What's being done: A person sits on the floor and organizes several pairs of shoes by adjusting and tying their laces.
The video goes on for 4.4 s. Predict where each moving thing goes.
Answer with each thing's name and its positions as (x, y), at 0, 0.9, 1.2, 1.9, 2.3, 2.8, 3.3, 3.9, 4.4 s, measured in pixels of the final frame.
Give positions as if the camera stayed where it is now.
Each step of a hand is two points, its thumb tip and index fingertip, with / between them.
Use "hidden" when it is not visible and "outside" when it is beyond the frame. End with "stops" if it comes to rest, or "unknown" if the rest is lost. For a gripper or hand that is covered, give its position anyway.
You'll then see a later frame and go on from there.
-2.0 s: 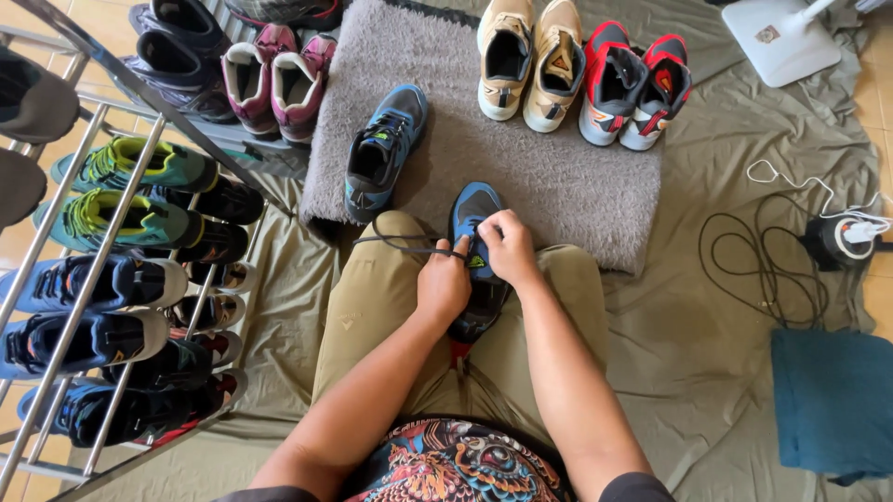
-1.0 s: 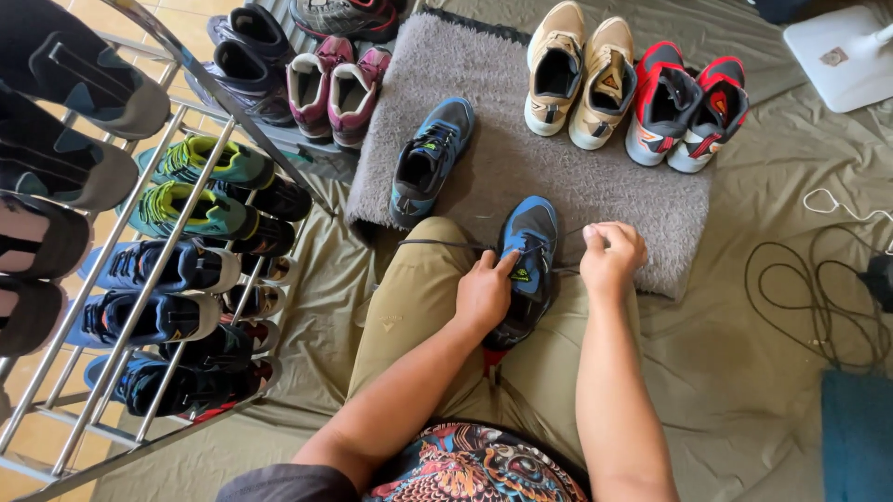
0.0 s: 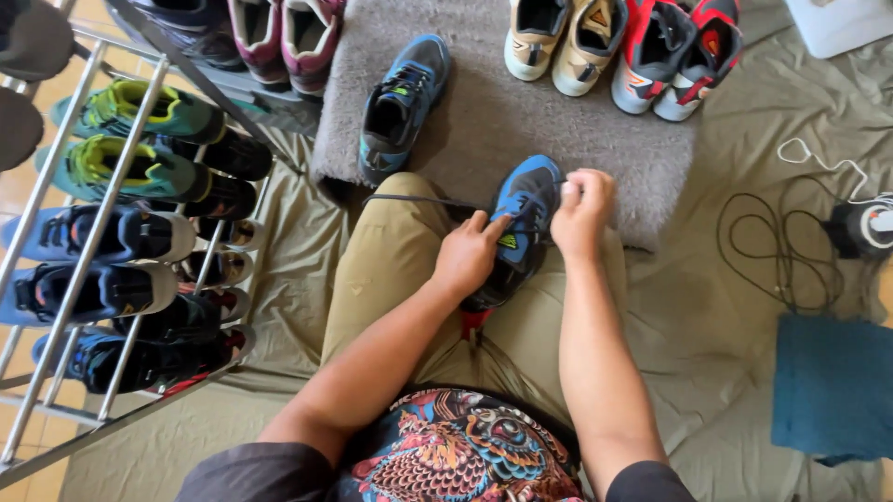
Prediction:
black shoelace: (527, 206) (511, 211) (508, 213) (495, 216) (509, 207) (496, 215) (534, 216) (526, 211) (520, 208)
left hand: (491, 241)/(506, 216) (494, 241)/(487, 197) (488, 235)/(477, 203) (481, 234)/(487, 217) (478, 232)/(484, 216) (480, 233)/(484, 218) (482, 233)/(485, 217) (484, 236)/(489, 221) (493, 241)/(496, 212)
right hand: (566, 180)/(568, 181) (598, 185)/(614, 168) (506, 231)/(506, 223) (490, 224)/(496, 228) (541, 208)/(542, 211) (490, 229)/(498, 226) (577, 195)/(585, 186) (556, 193)/(558, 195) (533, 188)/(525, 188)

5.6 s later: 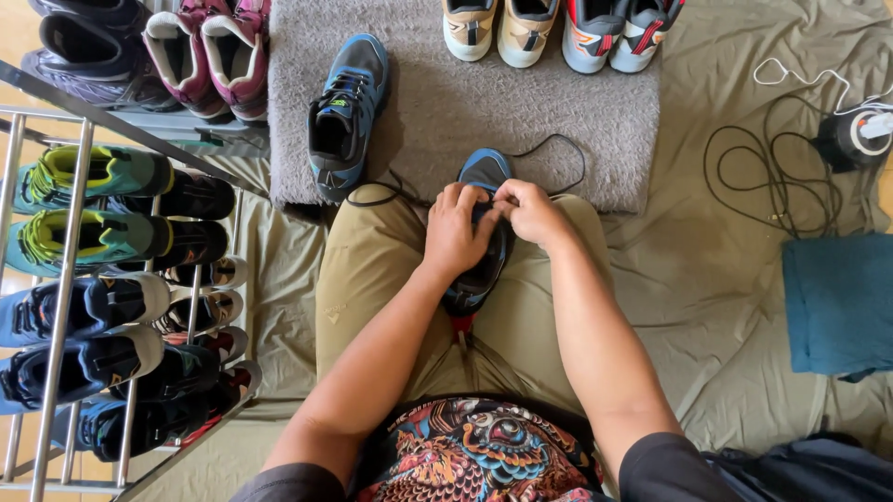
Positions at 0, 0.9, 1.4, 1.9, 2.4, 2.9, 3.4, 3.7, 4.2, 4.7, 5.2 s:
black shoelace: (491, 204) (489, 194) (483, 203) (501, 206) (498, 205) (495, 205) (494, 206) (469, 198) (488, 204) (468, 200) (490, 204)
left hand: (499, 217)/(485, 202) (485, 230)/(490, 218) (485, 224)/(485, 215) (497, 221)/(494, 214) (497, 226)/(494, 216) (485, 208)/(484, 212) (494, 224)/(487, 222) (439, 185)/(441, 195) (491, 224)/(485, 219) (422, 173)/(419, 182) (491, 222)/(487, 216)
right hand: (496, 207)/(491, 203) (496, 190)/(498, 190) (486, 216)/(504, 218) (505, 222)/(512, 227) stops

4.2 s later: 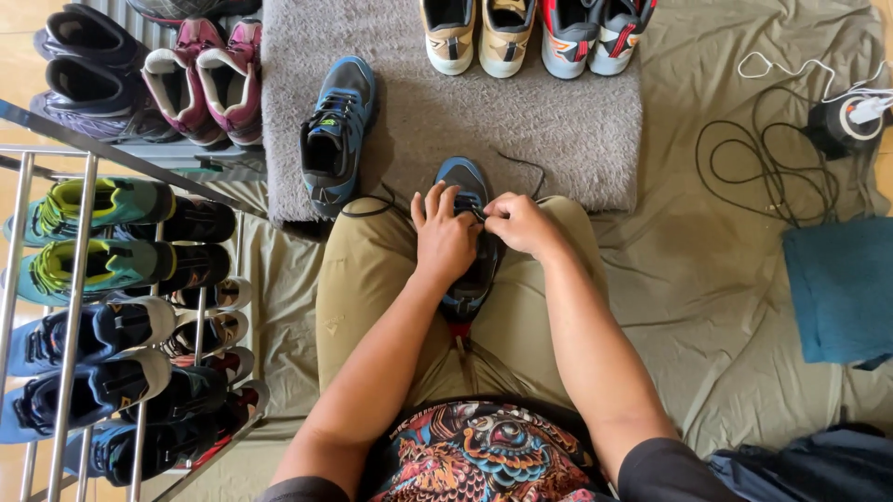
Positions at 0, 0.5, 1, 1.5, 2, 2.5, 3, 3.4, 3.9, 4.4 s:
black shoelace: (474, 211) (453, 206) (476, 210) (451, 206) (426, 211) (456, 207) (459, 199) (458, 206) (459, 198) (463, 192)
left hand: (478, 230)/(472, 225) (407, 183)/(404, 192) (478, 227)/(474, 221) (427, 190)/(422, 194) (309, 178)/(284, 173) (456, 226)/(432, 212) (446, 232)/(435, 213) stops
right hand: (486, 224)/(496, 232) (485, 226)/(494, 234) (487, 226)/(496, 233) (486, 227)/(493, 233) (482, 222)/(482, 218) (466, 214)/(464, 204) (478, 191)/(482, 189) (472, 217)/(467, 205) (469, 210)/(472, 203) (466, 209)/(472, 206)

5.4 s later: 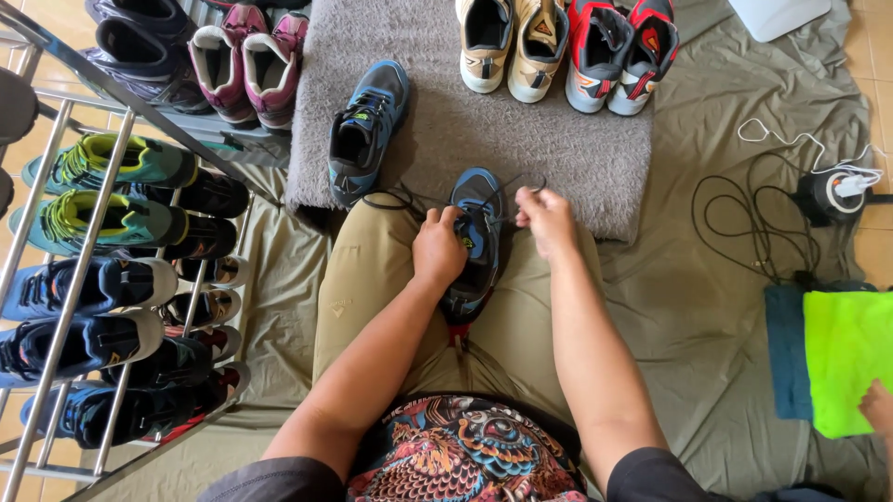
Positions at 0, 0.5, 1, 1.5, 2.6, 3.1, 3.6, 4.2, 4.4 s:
black shoelace: (500, 195) (509, 190) (512, 186) (513, 196) (486, 199) (473, 208) (473, 201) (476, 207) (481, 201)
left hand: (457, 239)/(458, 218) (457, 240)/(457, 219) (456, 240)/(458, 219) (458, 239)/(459, 219) (495, 273)/(501, 231) (468, 246)/(460, 213) (461, 240)/(457, 207) stops
right hand: (520, 188)/(521, 196) (537, 183)/(536, 191) (551, 180)/(547, 194) (542, 180)/(538, 193) (486, 205)/(488, 199) (473, 211)/(471, 204) (479, 197)/(475, 190) (493, 192)/(494, 189) (499, 199)/(499, 193)

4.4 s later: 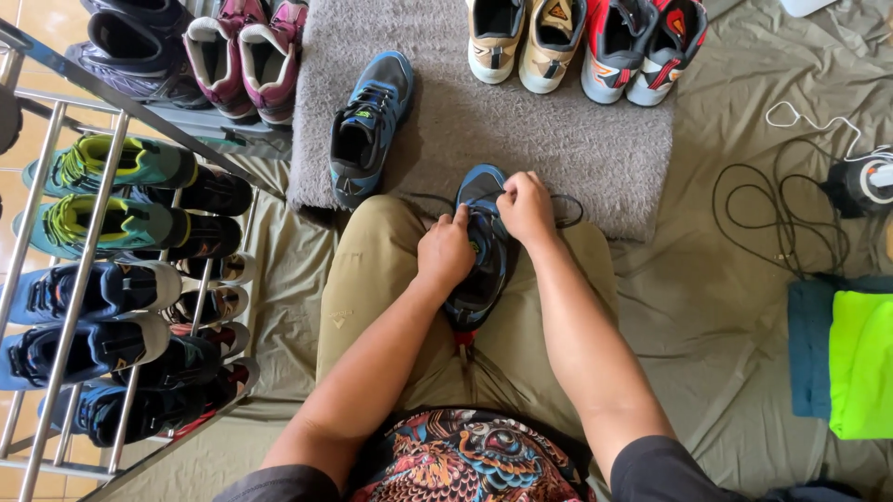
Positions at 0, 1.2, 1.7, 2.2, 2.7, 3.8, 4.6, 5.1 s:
black shoelace: (488, 199) (486, 204) (483, 205) (484, 204) (495, 211) (529, 182) (521, 191) (532, 196)
left hand: (460, 243)/(459, 207) (463, 244)/(470, 206) (461, 243)/(468, 206) (463, 245)/(471, 207) (466, 247)/(478, 207) (465, 245)/(468, 211) (463, 244)/(469, 210) (472, 236)/(470, 223)
right hand: (506, 197)/(507, 191) (494, 193)/(492, 192) (487, 203)/(482, 192) (486, 200)/(486, 197) (515, 191)/(516, 162) (529, 188)/(529, 178) (493, 207)/(495, 206) (480, 222)/(482, 221)

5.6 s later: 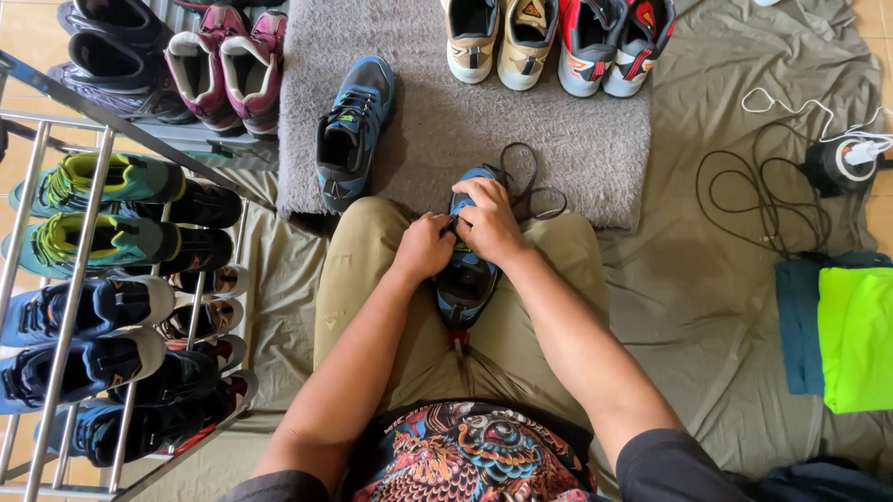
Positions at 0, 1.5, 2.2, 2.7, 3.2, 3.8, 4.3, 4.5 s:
black shoelace: (513, 192) (510, 191) (508, 189) (512, 191) (485, 206) (495, 202) (481, 207) (476, 212)
left hand: (452, 237)/(452, 226) (447, 241)/(452, 218) (443, 239)/(453, 213) (451, 233)/(456, 219) (450, 231)/(454, 220) (447, 234)/(453, 223) (477, 220)/(466, 219) (439, 198)/(439, 218)
right hand: (457, 216)/(459, 217) (465, 221)/(460, 218) (453, 212)/(464, 206) (461, 225)/(465, 220) (487, 211)/(488, 210) (505, 197)/(508, 199) (494, 203)/(496, 183) (502, 200)/(500, 183)

